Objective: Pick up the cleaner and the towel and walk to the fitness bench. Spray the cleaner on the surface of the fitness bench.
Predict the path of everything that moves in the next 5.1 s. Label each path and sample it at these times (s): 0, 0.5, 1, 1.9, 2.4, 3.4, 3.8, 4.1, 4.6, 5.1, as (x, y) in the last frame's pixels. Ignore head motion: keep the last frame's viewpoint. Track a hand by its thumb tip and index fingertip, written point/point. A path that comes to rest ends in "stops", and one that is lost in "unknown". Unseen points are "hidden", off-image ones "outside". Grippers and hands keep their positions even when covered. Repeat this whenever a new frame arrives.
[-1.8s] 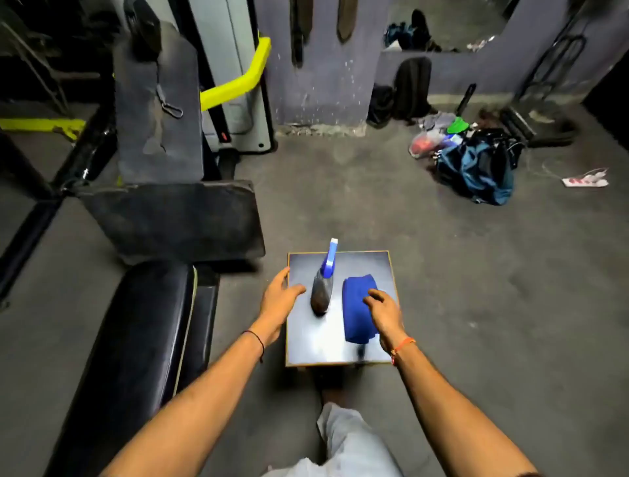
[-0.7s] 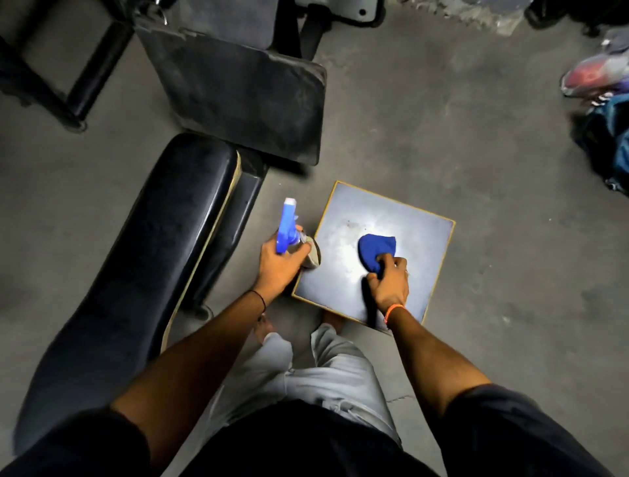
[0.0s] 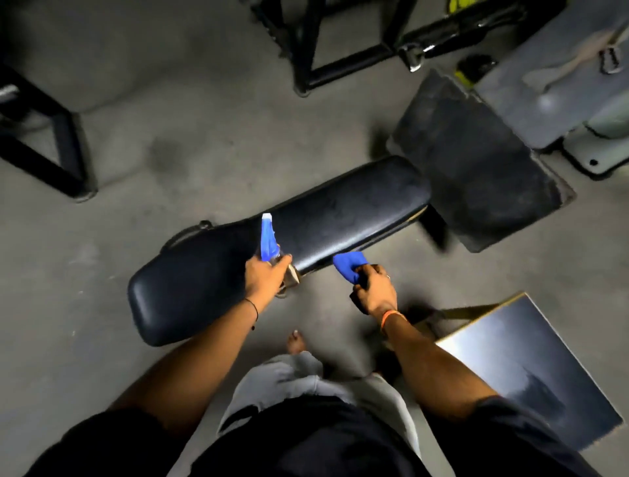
clear spray bottle with blue nozzle: (277, 259) (241, 236) (260, 225) (277, 224) (311, 251) (322, 266) (317, 283) (291, 270) (280, 279) (251, 295)
folded blue towel: (350, 266) (309, 216) (317, 219) stops
left hand: (289, 258)/(281, 254) (253, 235)/(246, 231) (268, 227)/(264, 228) (275, 258)/(260, 238) (257, 286)/(245, 278) (268, 278)/(233, 256) (247, 279)/(222, 265) (213, 284)/(187, 278) (212, 285)/(188, 278) (173, 315)/(152, 317)
right hand: (359, 291)/(358, 274) (318, 230)/(316, 220) (322, 241)/(311, 226) (267, 221)/(269, 204) (292, 242)/(291, 243) (301, 247)/(310, 256) (292, 274)/(302, 278) (264, 258)/(276, 264) (253, 275)/(267, 280) (223, 295)/(241, 297)

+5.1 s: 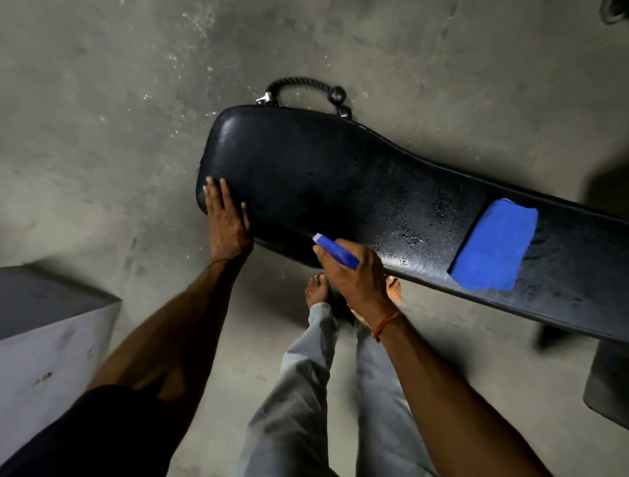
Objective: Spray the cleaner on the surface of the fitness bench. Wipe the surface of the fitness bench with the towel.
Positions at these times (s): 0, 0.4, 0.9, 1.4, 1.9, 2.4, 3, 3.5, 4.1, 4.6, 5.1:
clear spray bottle with blue nozzle: (349, 280) (344, 244) (338, 273) (382, 277) (526, 289) (593, 268) (606, 276) (610, 285) stops
folded blue towel: (494, 246) (494, 246) (494, 246) (494, 246) (494, 246) (494, 246) (494, 246) (494, 246) (495, 247) (442, 225) (436, 220)
left hand: (243, 203)/(219, 182) (242, 202)/(216, 181) (213, 184)/(218, 186) (348, 228)/(337, 184) (406, 258)/(404, 193) (403, 258)/(404, 192) (404, 257)/(407, 190) (404, 256)/(406, 190) (398, 216)/(396, 178) (386, 206)/(384, 172) (384, 206)/(384, 170)
right hand: (318, 247)/(336, 268) (312, 195)/(323, 219) (303, 240)/(323, 263) (371, 239)/(379, 258) outside/(625, 270) outside (612, 269)/outside (582, 316)/(620, 319) (487, 221)/(512, 202) (426, 206)/(443, 178) (423, 197)/(443, 173)

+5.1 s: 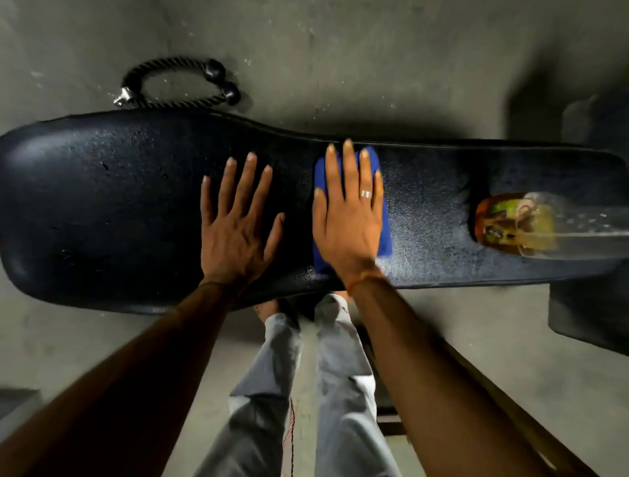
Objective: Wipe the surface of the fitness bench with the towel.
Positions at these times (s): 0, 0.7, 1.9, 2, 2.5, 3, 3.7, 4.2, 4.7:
folded blue towel: (351, 208) (334, 171) (286, 239) (284, 230) (255, 243) (243, 243) (203, 177) (182, 197) (157, 196)
left hand: (276, 215)/(261, 168) (223, 212)/(204, 162) (176, 216)/(150, 168) (142, 220)/(107, 174) (143, 222)/(107, 175) (144, 221)/(108, 173) (140, 220)/(106, 173) (88, 215)/(56, 166) (88, 214)/(53, 166)
right hand: (321, 189)/(338, 150) (310, 153)/(328, 117) (251, 235)/(258, 193) (248, 226)/(251, 182) (215, 243)/(217, 200) (204, 240)/(206, 199) (156, 175)/(154, 128) (132, 198)/(124, 152) (105, 201)/(92, 153)

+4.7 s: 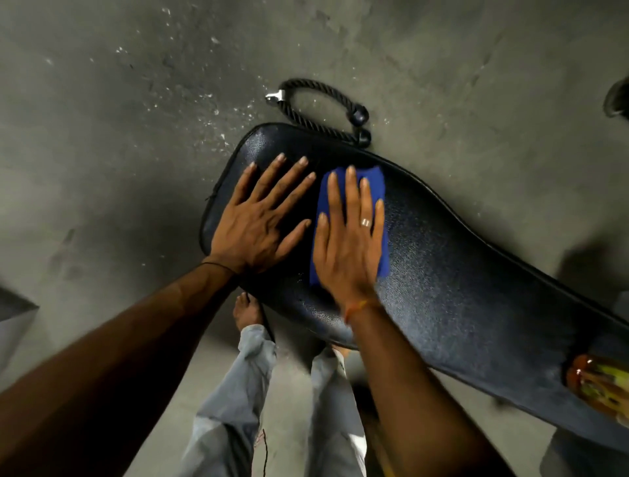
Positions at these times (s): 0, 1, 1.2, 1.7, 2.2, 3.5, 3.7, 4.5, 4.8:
folded blue towel: (350, 226) (308, 247) (313, 165) (296, 171) (278, 221) (271, 153) (252, 195) (267, 205) (278, 217)
left hand: (305, 219)/(307, 171) (262, 206)/(260, 164) (259, 206)/(261, 165) (246, 201)/(245, 162) (243, 217)/(231, 165) (297, 141)/(286, 103) (276, 194)/(261, 150) (300, 209)/(295, 163) (312, 227)/(307, 179)
right hand: (326, 216)/(342, 177) (283, 241)/(296, 200) (291, 152)/(305, 113) (271, 161)/(283, 119) (330, 217)/(332, 183) (340, 225)/(355, 186) (341, 225)/(356, 186) (346, 225)/(357, 187) (355, 224)/(373, 190)

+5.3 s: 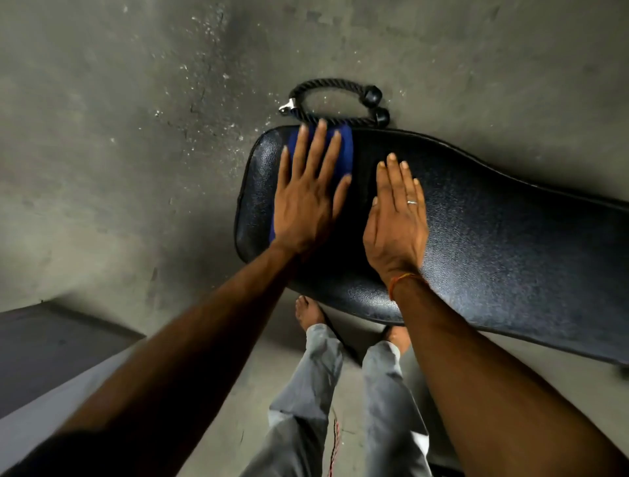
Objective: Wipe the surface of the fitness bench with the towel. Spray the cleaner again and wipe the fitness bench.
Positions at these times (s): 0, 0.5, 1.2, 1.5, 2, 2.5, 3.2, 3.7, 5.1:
folded blue towel: (313, 182) (333, 179) (356, 244) (378, 180) (408, 183) (438, 192) (499, 222) (537, 223) (535, 251)
left hand: (345, 177)/(330, 135) (363, 170)/(348, 130) (390, 248)/(386, 204) (409, 173)/(391, 133) (438, 171)/(421, 131) (473, 185)/(463, 143) (530, 218)/(519, 174) (570, 218)/(557, 178) (568, 299)/(593, 238)
right hand: (381, 199)/(389, 162) (404, 206)/(408, 163) (437, 222)/(471, 187) (446, 222)/(470, 187) (477, 234)/(506, 197) (512, 240)/(525, 204) (591, 258)/(614, 232) (606, 279)/(614, 235) outside

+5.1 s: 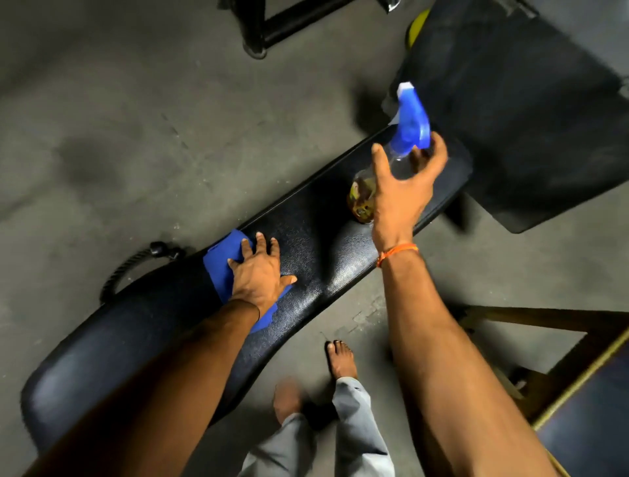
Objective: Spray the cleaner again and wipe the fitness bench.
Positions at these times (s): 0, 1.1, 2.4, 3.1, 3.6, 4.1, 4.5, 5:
clear spray bottle with blue nozzle: (385, 169) (344, 348) (409, 314) (405, 301) (407, 319) (357, 273) (315, 262) (182, 288)
left hand: (296, 277)/(272, 237) (281, 275)/(259, 243) (326, 274)/(296, 218) (326, 274)/(297, 217) (327, 273)/(297, 215) (345, 313)/(334, 259) (337, 311)/(303, 274) (209, 332)/(163, 298)
right hand: (376, 150)/(421, 141) (331, 310)/(341, 335) (436, 243)/(430, 261) (447, 227)/(435, 251) (446, 246)/(434, 267) (377, 231)/(384, 258) (285, 274)/(307, 234) (280, 303)/(261, 289)

